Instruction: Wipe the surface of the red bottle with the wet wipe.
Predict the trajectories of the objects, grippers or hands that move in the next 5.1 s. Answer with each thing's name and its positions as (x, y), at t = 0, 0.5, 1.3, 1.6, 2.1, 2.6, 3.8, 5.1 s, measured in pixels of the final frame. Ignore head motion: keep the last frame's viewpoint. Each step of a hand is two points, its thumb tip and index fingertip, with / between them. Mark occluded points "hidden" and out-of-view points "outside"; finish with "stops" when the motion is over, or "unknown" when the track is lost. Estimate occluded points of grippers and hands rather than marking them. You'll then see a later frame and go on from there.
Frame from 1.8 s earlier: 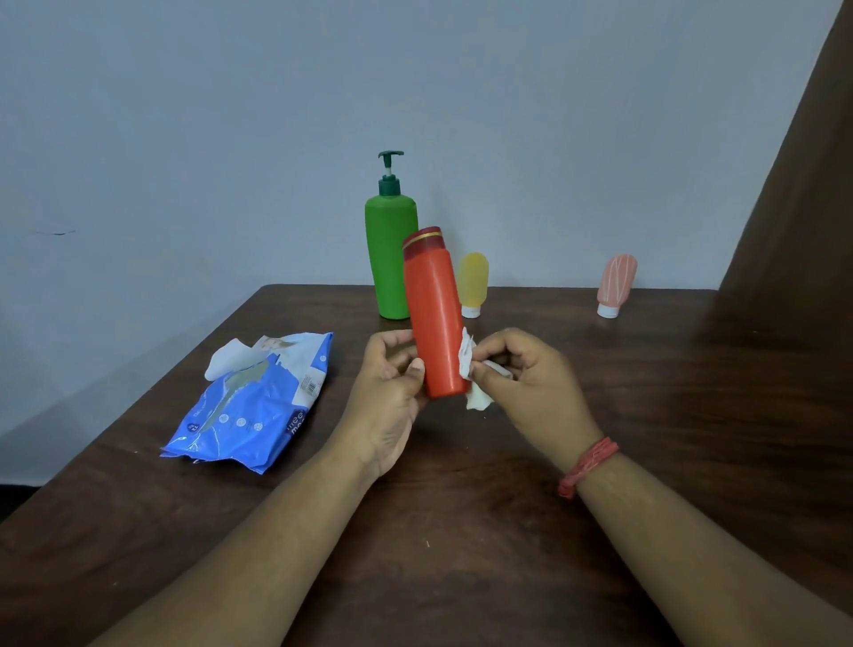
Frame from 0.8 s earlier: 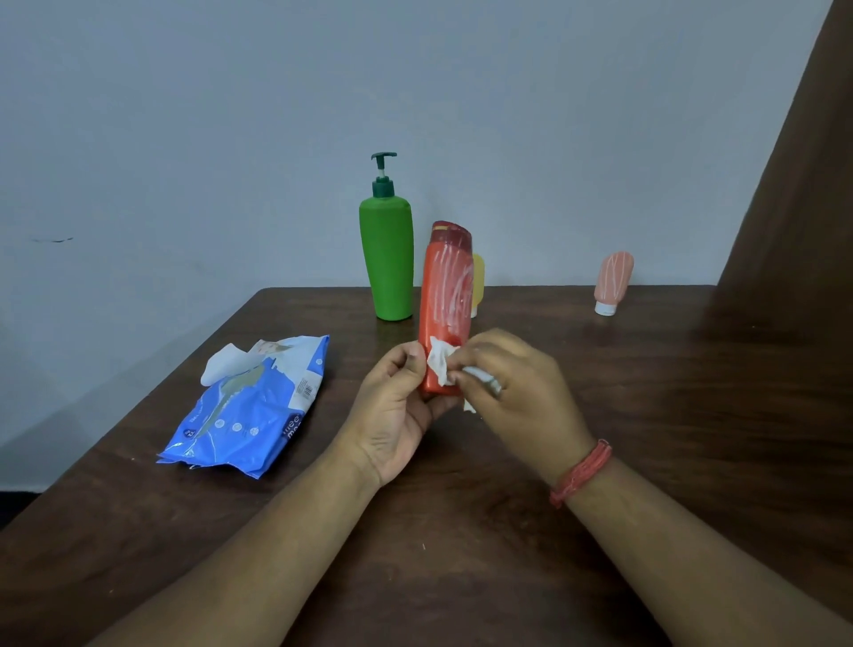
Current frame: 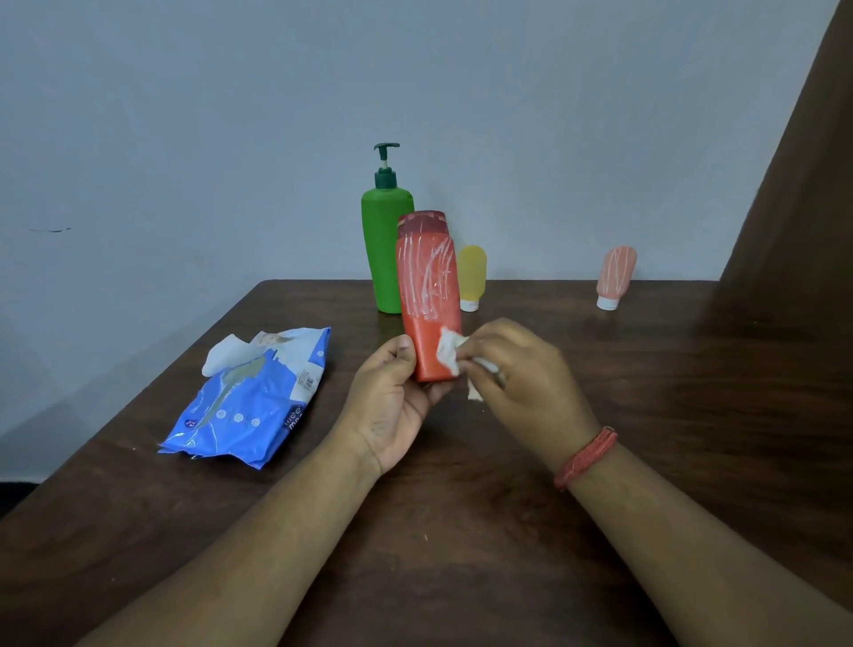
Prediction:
red shampoo bottle: (429, 296) (424, 296) (453, 314) (459, 316) (464, 328) (473, 335) (485, 343) (497, 338)
white wet wipe: (452, 352) (452, 361) (468, 348) (470, 346) (480, 344) (495, 313) (527, 307) (517, 294)
left hand: (412, 339)/(439, 332) (404, 336)/(430, 327) (461, 377)/(452, 343) (465, 380)/(453, 344) (467, 387)/(456, 346) (475, 395)/(464, 353) (475, 401)/(471, 359) (486, 394)/(475, 342)
right hand: (465, 364)/(461, 358) (460, 373)/(457, 365) (482, 357)/(479, 352) (485, 354)/(483, 352) (486, 346)/(481, 328) (509, 325)/(501, 299) (536, 308)/(529, 295) (530, 299)/(535, 288)

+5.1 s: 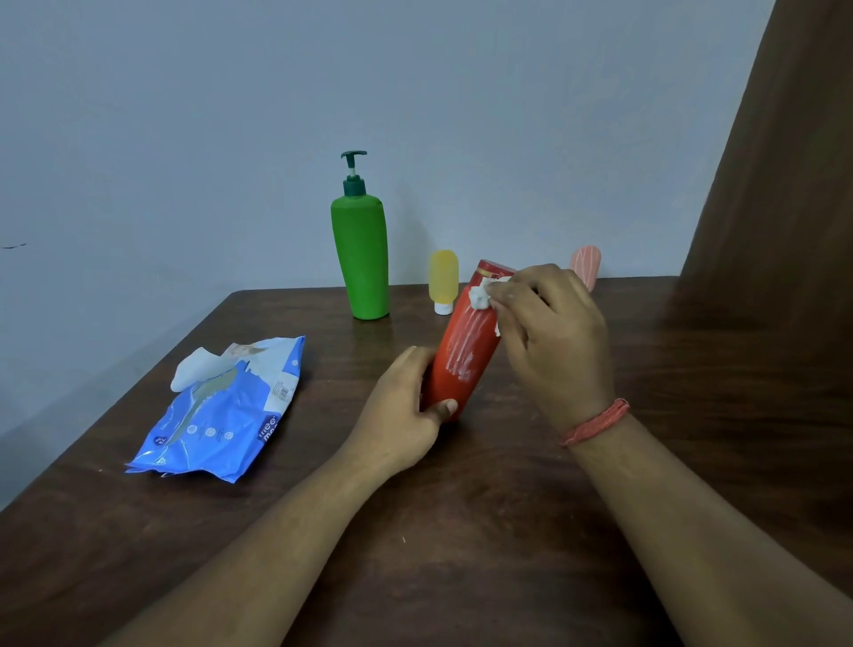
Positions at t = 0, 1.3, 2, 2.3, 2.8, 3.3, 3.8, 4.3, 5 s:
red shampoo bottle: (468, 340) (473, 343) (443, 335) (440, 335) (451, 342) (451, 340) (457, 340) stops
white wet wipe: (484, 296) (481, 285) (447, 366) (444, 355) (443, 353) (438, 353) (435, 348) (444, 331) (475, 312)
left hand: (460, 395)/(447, 345) (462, 399)/(458, 352) (450, 389)/(442, 357) (449, 388)/(439, 364) (456, 398)/(448, 369) (454, 395)/(443, 366) (456, 394)/(444, 355) stops
right hand: (496, 301)/(500, 290) (504, 291)/(506, 276) (461, 363)/(453, 354) (455, 358)/(451, 347) (456, 358)/(452, 349) (457, 355)/(449, 341) (455, 348)/(446, 338) (470, 339)/(459, 316) (493, 322)/(482, 300)

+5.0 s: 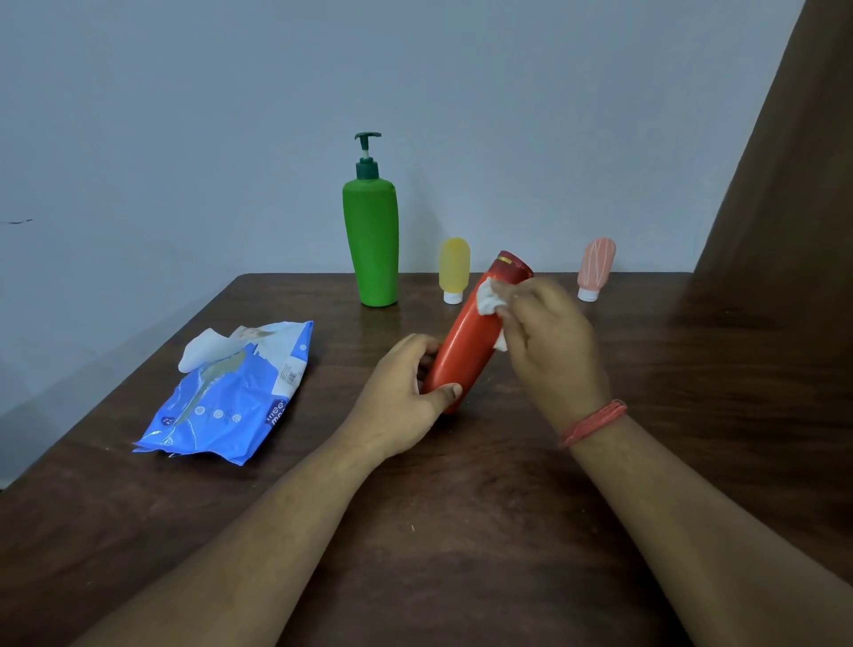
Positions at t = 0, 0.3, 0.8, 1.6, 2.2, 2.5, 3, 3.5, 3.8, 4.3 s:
red shampoo bottle: (475, 332) (470, 331) (476, 332) (396, 297) (417, 290) (425, 290) (447, 292) (394, 287) (377, 303) (373, 304)
white wet wipe: (490, 302) (482, 311) (514, 306) (447, 371) (423, 376) (441, 353) (443, 355) (453, 362) (452, 357) (441, 381)
left hand: (462, 382)/(450, 344) (460, 380)/(447, 341) (462, 386)/(451, 351) (418, 346)/(411, 332) (415, 342)/(419, 331) (413, 334)/(418, 328) (436, 358)/(432, 329) (424, 349)/(410, 320) (422, 339)/(414, 321) (421, 338)/(409, 319)
right hand: (508, 313)/(497, 290) (500, 321)/(485, 302) (524, 307)/(512, 297) (450, 364)/(445, 359) (435, 371)/(428, 362) (450, 353)/(444, 342) (458, 348)/(450, 340) (461, 352)/(451, 344) (462, 345)/(461, 341) (446, 361)/(445, 360)

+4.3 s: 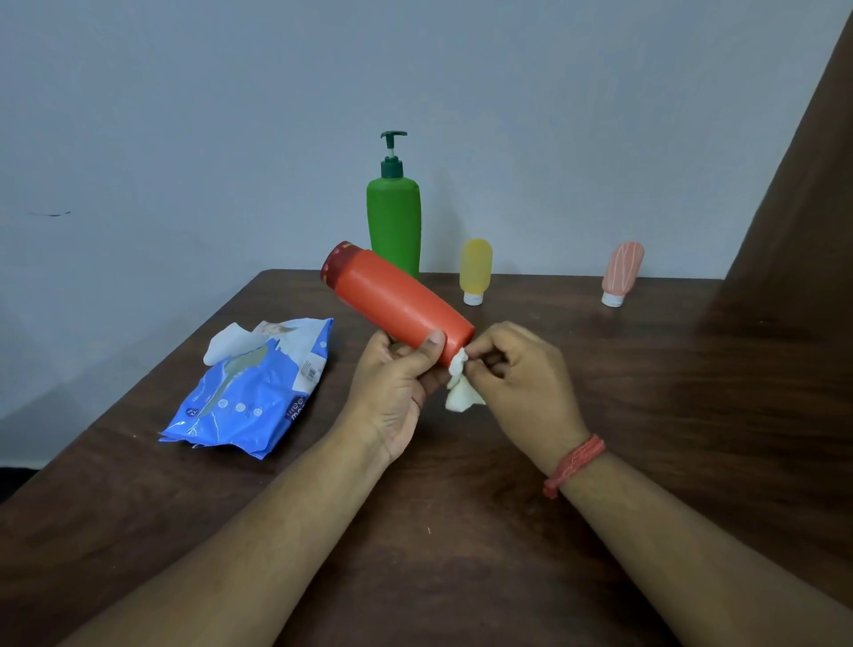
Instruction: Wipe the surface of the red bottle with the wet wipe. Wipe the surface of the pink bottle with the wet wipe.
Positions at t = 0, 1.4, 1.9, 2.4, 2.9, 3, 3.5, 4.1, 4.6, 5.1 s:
red shampoo bottle: (396, 302) (494, 314) (546, 267) (551, 249) (555, 250) stops
white wet wipe: (461, 382) (592, 331) (613, 329) (599, 326) (610, 326) (618, 325) (661, 325) (687, 327) (677, 324) (586, 317)
small pink bottle with white cap: (622, 272) (622, 272) (622, 272) (622, 272) (622, 272) (622, 272) (622, 272) (620, 272) (622, 283) (518, 303)
left hand: (443, 338)/(430, 318) (490, 375)/(478, 327) (538, 316)/(527, 287) (544, 295)/(529, 273) (549, 298)/(532, 276) (551, 302)/(530, 278) (606, 324)/(589, 307) (615, 299)/(597, 280) (632, 314)/(614, 294) (528, 353)/(522, 328)
right hand: (467, 361)/(466, 361) (609, 315)/(617, 317) (630, 317)/(645, 314) (615, 313)/(629, 308) (627, 313)/(643, 308) (638, 312)/(654, 308) (681, 317)/(697, 316) (705, 320)/(721, 321) (696, 317)/(712, 317) (595, 296)/(607, 297)

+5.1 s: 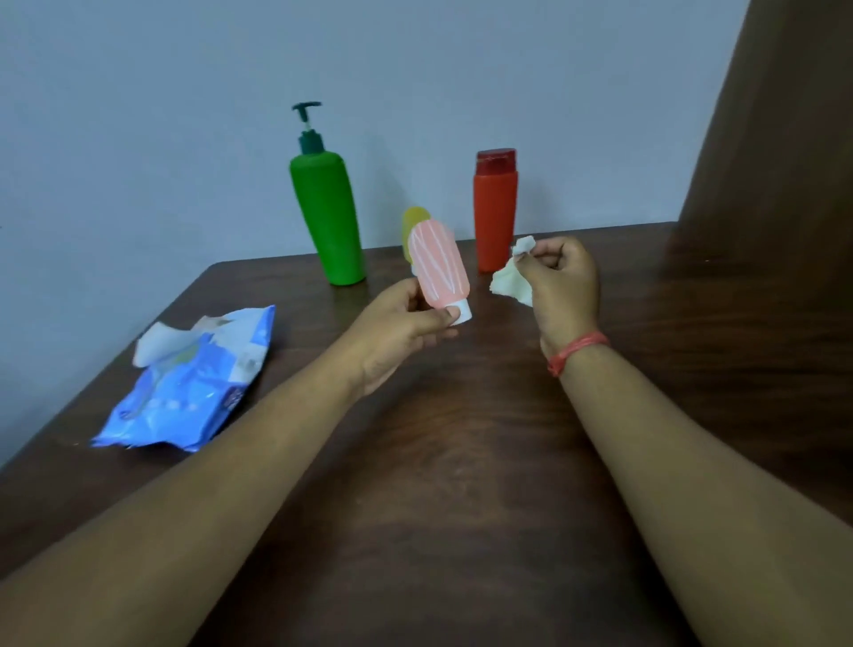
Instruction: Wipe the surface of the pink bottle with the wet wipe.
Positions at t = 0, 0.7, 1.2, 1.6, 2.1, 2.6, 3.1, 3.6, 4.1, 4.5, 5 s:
white wet wipe: (513, 276) (411, 331) (408, 337) (426, 313) (407, 325) (416, 306) (422, 300) (390, 329) (399, 322) (432, 282) (419, 301)
small pink bottle with white cap: (440, 269) (385, 298) (387, 296) (393, 304) (378, 298) (395, 303) (399, 305) (385, 294) (393, 299) (404, 311) (398, 309)
left hand: (454, 320)/(451, 295) (393, 340)/(404, 329) (390, 337)/(404, 327) (395, 343)/(410, 331) (384, 336)/(396, 324) (395, 345)/(407, 330) (398, 347)/(406, 328) (386, 336)/(396, 324) (395, 344)/(404, 331) (403, 349)/(410, 333) (401, 348)/(407, 332)
right hand: (521, 254)/(530, 253) (415, 318)/(410, 310) (414, 320)/(410, 312) (429, 300)/(427, 298) (427, 339)/(395, 298) (429, 304)/(420, 293) (428, 298)/(427, 289) (410, 314)/(392, 310) (416, 323)/(410, 306) (447, 286)/(442, 274) (432, 304)/(425, 286)

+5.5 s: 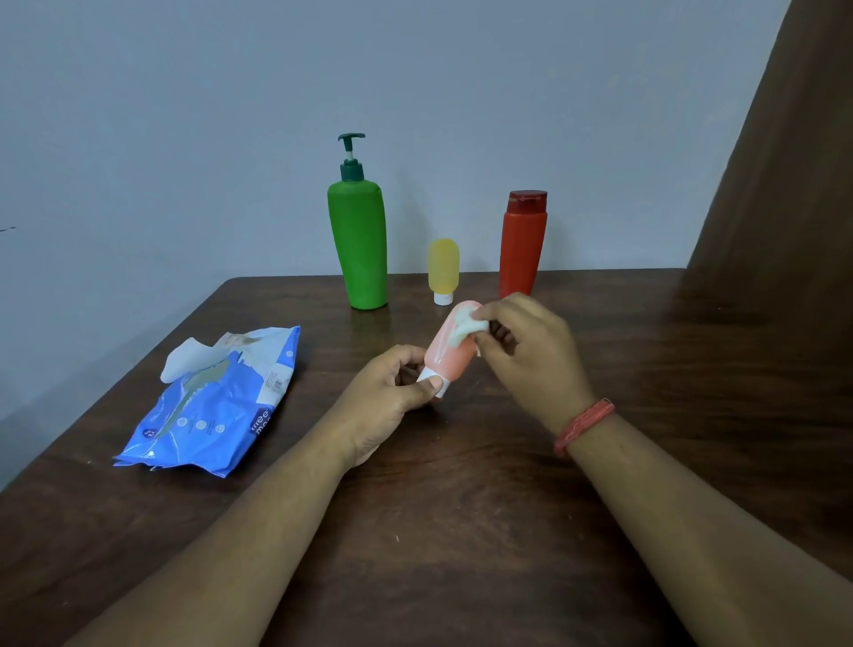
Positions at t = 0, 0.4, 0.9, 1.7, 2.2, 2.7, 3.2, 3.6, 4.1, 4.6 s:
white wet wipe: (465, 326) (457, 327) (440, 348) (446, 338) (456, 340) (440, 349) (447, 343) (483, 324) (493, 318) (461, 328)
left hand: (445, 382)/(449, 362) (445, 378)/(443, 359) (444, 367)/(429, 355) (434, 361)/(425, 350) (434, 365)/(426, 343) (433, 367)/(425, 346) (429, 364)/(420, 343) (426, 361)/(420, 341) stops
right hand: (478, 331)/(473, 318) (477, 332)/(469, 318) (456, 355)/(447, 337) (463, 344)/(453, 325) (470, 343)/(455, 320) (459, 355)/(441, 333) (463, 352)/(446, 328) (491, 328)/(481, 307) (502, 322)/(493, 301) (479, 333)/(471, 312)

